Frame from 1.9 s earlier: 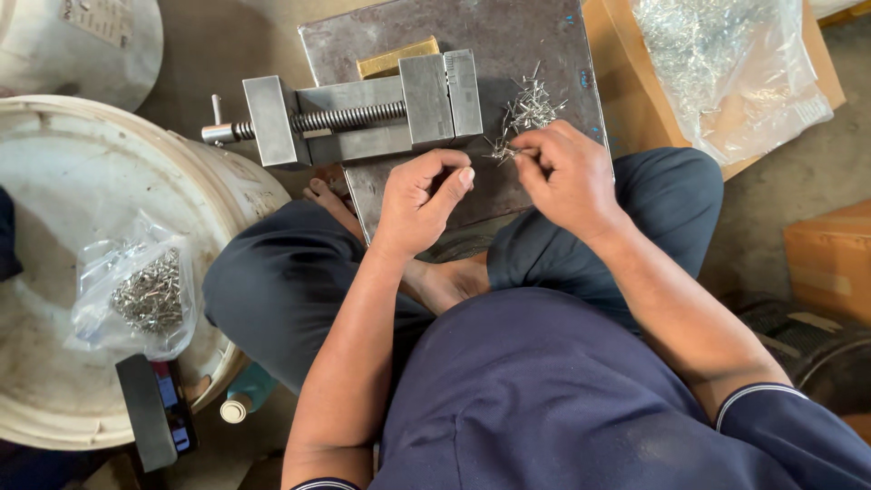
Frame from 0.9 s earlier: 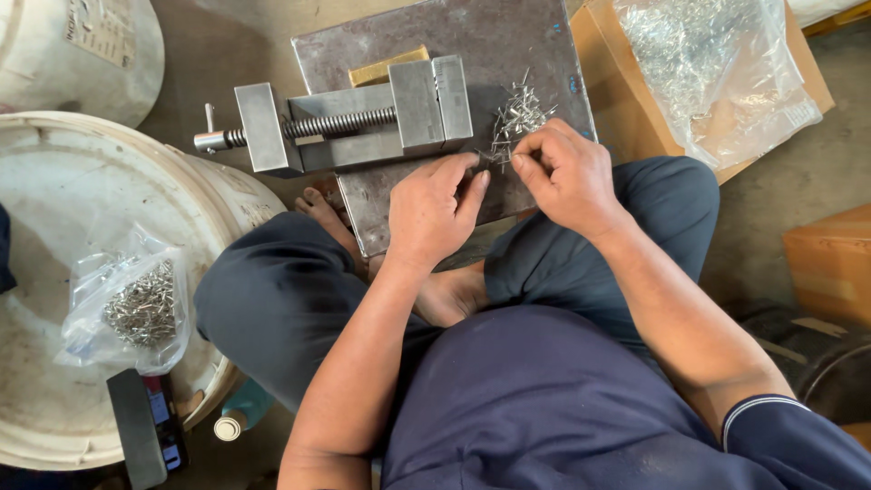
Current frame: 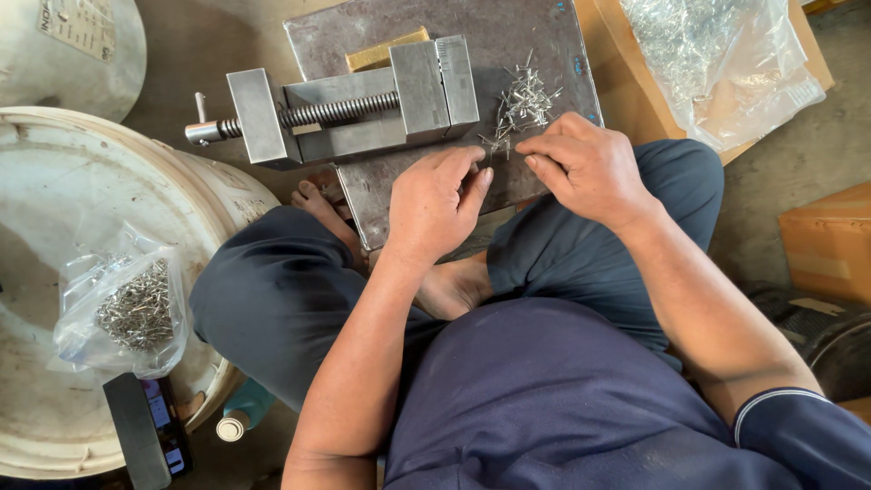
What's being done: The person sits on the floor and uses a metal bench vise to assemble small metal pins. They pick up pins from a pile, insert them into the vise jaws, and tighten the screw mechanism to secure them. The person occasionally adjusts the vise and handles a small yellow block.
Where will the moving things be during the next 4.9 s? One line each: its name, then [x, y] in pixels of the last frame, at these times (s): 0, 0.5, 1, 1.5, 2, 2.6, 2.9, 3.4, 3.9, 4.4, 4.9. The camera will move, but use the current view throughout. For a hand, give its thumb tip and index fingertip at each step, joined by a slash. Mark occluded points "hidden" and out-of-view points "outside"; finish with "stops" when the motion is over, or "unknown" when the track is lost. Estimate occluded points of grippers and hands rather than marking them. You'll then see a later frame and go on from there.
small metal pin: [519, 151] [508, 160] [492, 156] [445, 66] hidden hidden hidden hidden hidden hidden hidden
small metal pin: hidden hidden hidden hidden hidden [509, 144] [503, 150] [500, 152] [456, 70] stops
right hand: [530, 159]/[523, 148] [519, 160]/[522, 157] [502, 157]/[506, 148] [451, 62]/[457, 56] [522, 108]/[522, 95] [518, 140]/[525, 132] [513, 142]/[519, 138] [508, 156]/[513, 151] [469, 66]/[475, 65] [461, 71]/[467, 67] [462, 67]/[465, 64]

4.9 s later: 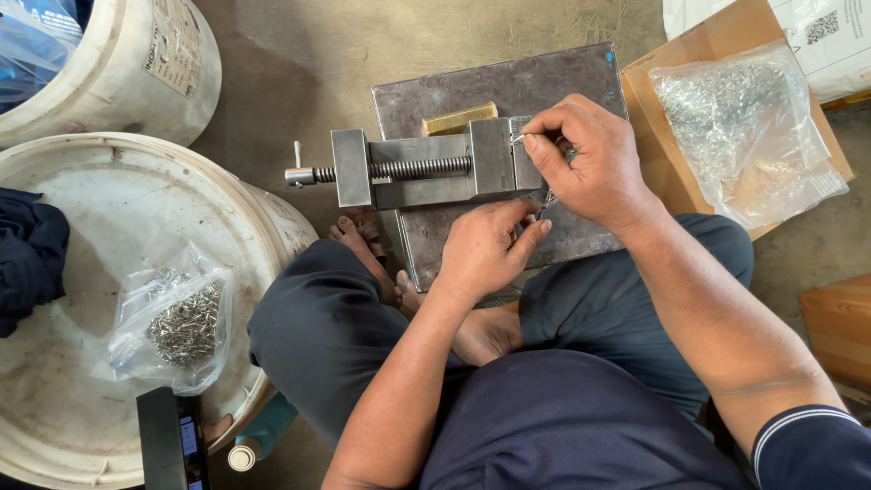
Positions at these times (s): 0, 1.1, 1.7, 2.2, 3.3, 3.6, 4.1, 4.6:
right hand: [528, 137]/[531, 134] [544, 225]/[549, 218] unknown

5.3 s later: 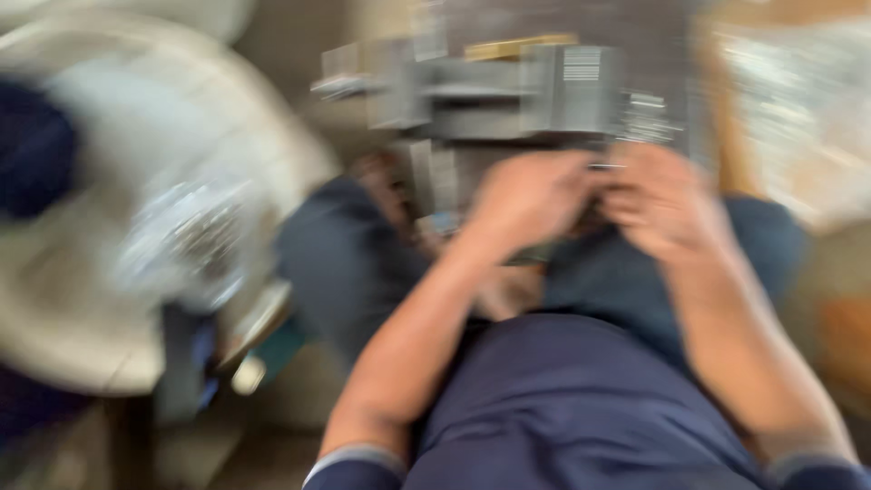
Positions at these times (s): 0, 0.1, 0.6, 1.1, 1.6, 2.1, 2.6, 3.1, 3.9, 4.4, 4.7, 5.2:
small metal pin: [604, 166] hidden hidden hidden hidden hidden hidden [598, 170] [599, 155] [595, 152] [597, 151] [593, 66]
left hand: [608, 177]/[589, 175] [582, 187]/[576, 156] [184, 293]/[112, 274] [215, 294]/[190, 277] [251, 281]/[199, 266] [247, 281]/[194, 264] [255, 284]/[206, 275] [370, 270]/[354, 256] [589, 155]/[586, 172] [586, 148]/[591, 160] [586, 149]/[590, 162] [586, 151]/[587, 169]
right hand: [642, 156]/[636, 161] [624, 142]/[619, 147] [556, 147]/[552, 152] [557, 151]/[555, 156] [556, 156]/[556, 161] [556, 159]/[556, 165] [537, 158]/[539, 164] [608, 168]/[606, 178] [611, 161]/[607, 157] [603, 164]/[608, 158] [603, 162]/[607, 154] [601, 66]/[610, 60]

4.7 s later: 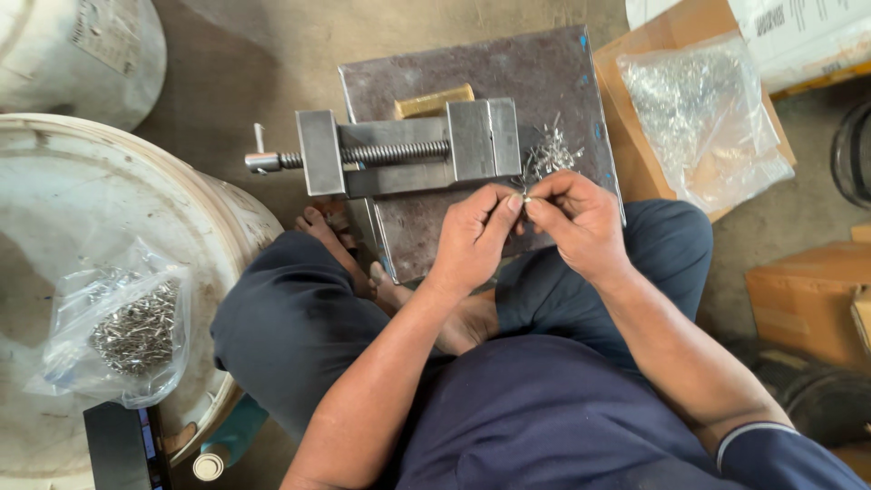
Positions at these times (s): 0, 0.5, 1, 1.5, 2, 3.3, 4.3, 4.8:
small metal pin: [525, 197] [502, 136] hidden hidden hidden hidden hidden hidden
small metal pin: hidden [524, 196] [521, 197] [522, 210] [505, 139] [495, 142] hidden hidden
left hand: [516, 201]/[522, 209] [516, 202]/[521, 216] [513, 201]/[518, 221] [514, 208]/[519, 226] [525, 214]/[530, 218] [534, 218]/[534, 223] [497, 214]/[494, 220] [500, 213]/[492, 222]
right hand: [533, 205]/[534, 197] [509, 136]/[515, 129] [541, 154]/[542, 141] [531, 215]/[534, 202] [517, 135]/[521, 130] [506, 142]/[507, 132] [525, 206]/[526, 197] [519, 196]/[519, 185]

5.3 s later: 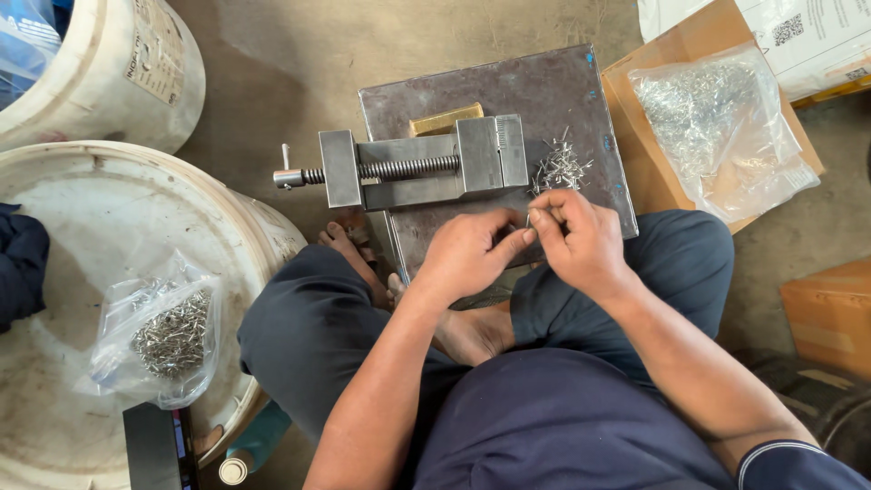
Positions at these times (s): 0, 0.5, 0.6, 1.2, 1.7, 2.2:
small metal pin: [528, 218] [532, 218] [532, 219] [538, 177] [507, 150] [509, 147]
right hand: [535, 213]/[539, 204] [540, 220]/[537, 211] [540, 225]/[541, 217] [551, 178]/[556, 171] [517, 148]/[521, 142] [518, 148]/[524, 142]

